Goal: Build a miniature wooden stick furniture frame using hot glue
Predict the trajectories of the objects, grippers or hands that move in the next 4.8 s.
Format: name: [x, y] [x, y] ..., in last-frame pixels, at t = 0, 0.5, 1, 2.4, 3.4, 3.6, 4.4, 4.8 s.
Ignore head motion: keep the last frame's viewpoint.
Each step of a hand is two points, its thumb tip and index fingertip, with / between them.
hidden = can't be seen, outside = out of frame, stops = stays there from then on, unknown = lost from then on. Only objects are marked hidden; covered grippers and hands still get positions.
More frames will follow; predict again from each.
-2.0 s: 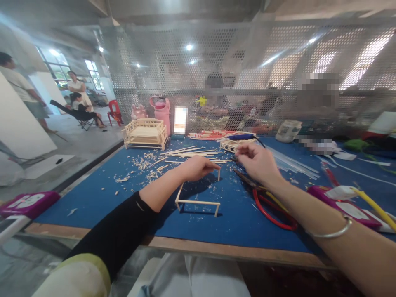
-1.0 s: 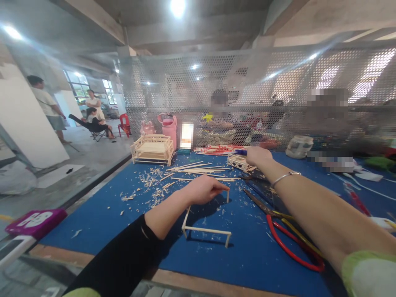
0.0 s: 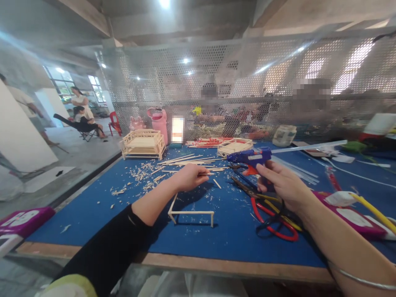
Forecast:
blue hot glue gun: [252, 158] [248, 161] [268, 149] [255, 162] [254, 161] [254, 162] [255, 161] [259, 161]
short wooden stick: [217, 183] [217, 183] [218, 183] [201, 158] stops
left hand: [207, 179]/[210, 179] [205, 174]/[204, 178] [218, 178]/[220, 175] [199, 155]/[192, 158] stops
right hand: [253, 164]/[252, 167] [250, 168]/[246, 170] [261, 157]/[268, 162] [253, 172]/[249, 182] [251, 173]/[248, 179] [252, 174]/[246, 179] [253, 173]/[249, 179] [255, 172]/[249, 181]

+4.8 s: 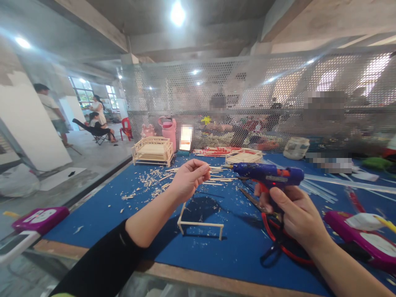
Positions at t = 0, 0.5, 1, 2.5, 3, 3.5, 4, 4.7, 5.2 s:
blue hot glue gun: [272, 175] [279, 141] [243, 148] [247, 153] stops
short wooden stick: [215, 168] [210, 164] [206, 165] [220, 160] [227, 168] [223, 190] stops
left hand: [212, 165]/[204, 168] [208, 161]/[200, 163] [207, 162]/[200, 165] [214, 164]/[213, 159] [223, 169]/[225, 163] [212, 189]/[224, 183] [216, 187]/[221, 189] stops
right hand: [269, 186]/[261, 194] [272, 151]/[272, 154] [244, 153]/[242, 150] [245, 180]/[239, 173] [228, 168]/[224, 170] [223, 195]/[222, 199] stops

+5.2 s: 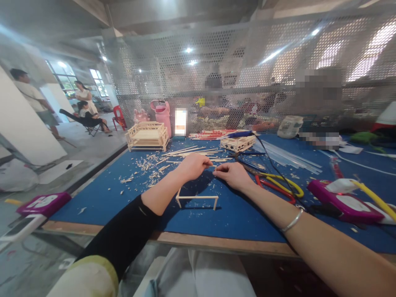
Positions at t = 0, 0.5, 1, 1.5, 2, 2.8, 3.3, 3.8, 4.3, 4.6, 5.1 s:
blue hot glue gun: [239, 134] [239, 134] [239, 134] [239, 134] [239, 134] [239, 134] [239, 134] [235, 132] [260, 127] [260, 170] [254, 171]
U-shaped wooden stick frame: [197, 185] [197, 185] [196, 185] [195, 187] [195, 188] [214, 168] [214, 169] [197, 186] stops
right hand: [214, 173]/[214, 176] [216, 175]/[214, 176] [214, 174]/[213, 176] [214, 174]/[212, 176] [214, 175]/[213, 176] [215, 173]/[212, 175] [236, 161]/[227, 148] [238, 132]/[237, 129] [253, 132]/[254, 144] [259, 171]/[254, 191] [253, 172]/[246, 186]

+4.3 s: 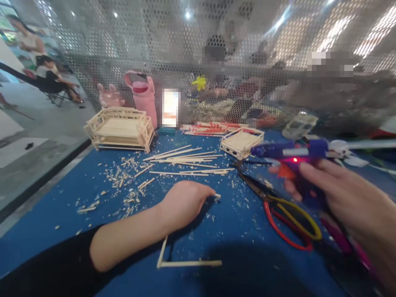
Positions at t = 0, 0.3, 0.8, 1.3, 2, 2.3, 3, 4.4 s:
blue hot glue gun: [294, 153] [283, 217] [274, 215] [271, 214] [272, 214] [268, 211] [265, 173] [240, 246]
right hand: [286, 163]/[278, 174] [290, 230]/[276, 254] [279, 227]/[264, 241] [276, 226]/[264, 244] [275, 223]/[265, 244] [275, 221]/[263, 241] [283, 163]/[276, 179] [274, 250]/[248, 241]

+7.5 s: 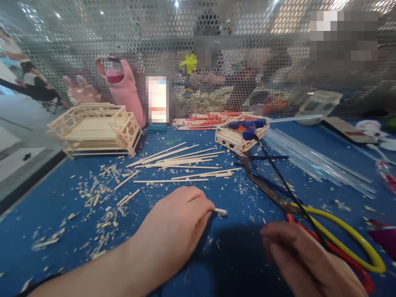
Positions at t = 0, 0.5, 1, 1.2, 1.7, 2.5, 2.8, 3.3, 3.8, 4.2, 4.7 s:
U-shaped wooden stick frame: [218, 212] [208, 206] [176, 295] [176, 295] [181, 276] [186, 252] [192, 232] [197, 234] stops
short wooden stick: hidden hidden [217, 224] [217, 224] [217, 224] [238, 234] [250, 270] [244, 269] [240, 267] stops
long wooden stick: hidden hidden hidden hidden hidden hidden hidden hidden [191, 186] [176, 181] [219, 157]
left hand: [210, 211]/[214, 216] [195, 200]/[208, 185] [73, 269]/[89, 247] outside/[117, 284] outside [132, 265]/[135, 275] [146, 210]/[147, 216] [140, 206]/[154, 188] [125, 191]/[133, 181] [101, 188]/[111, 180] [104, 193]/[113, 183]

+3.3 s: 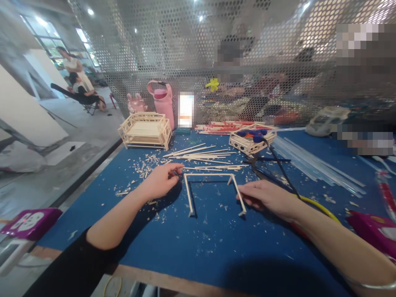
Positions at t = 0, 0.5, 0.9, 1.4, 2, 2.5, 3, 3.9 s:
U-shaped wooden stick frame: [214, 192] [213, 192] [213, 192] [213, 192] [213, 192] [213, 192] [213, 186] [212, 184]
long wooden stick: hidden [211, 166] [199, 166] [231, 146] [231, 224] [237, 234] [229, 233] [225, 239]
left hand: [177, 176]/[184, 168] [168, 166]/[171, 162] [152, 164]/[156, 161] [161, 164]/[162, 160] [177, 217]/[183, 203] [180, 206]/[185, 197] [246, 196]/[252, 199] [241, 201]/[247, 206]
right hand: [234, 187]/[241, 202] [233, 163]/[238, 171] [206, 171]/[209, 173] [255, 161]/[249, 154] [277, 231]/[264, 229] [242, 217]/[236, 208] [239, 211]/[236, 219] [237, 213]/[244, 226]

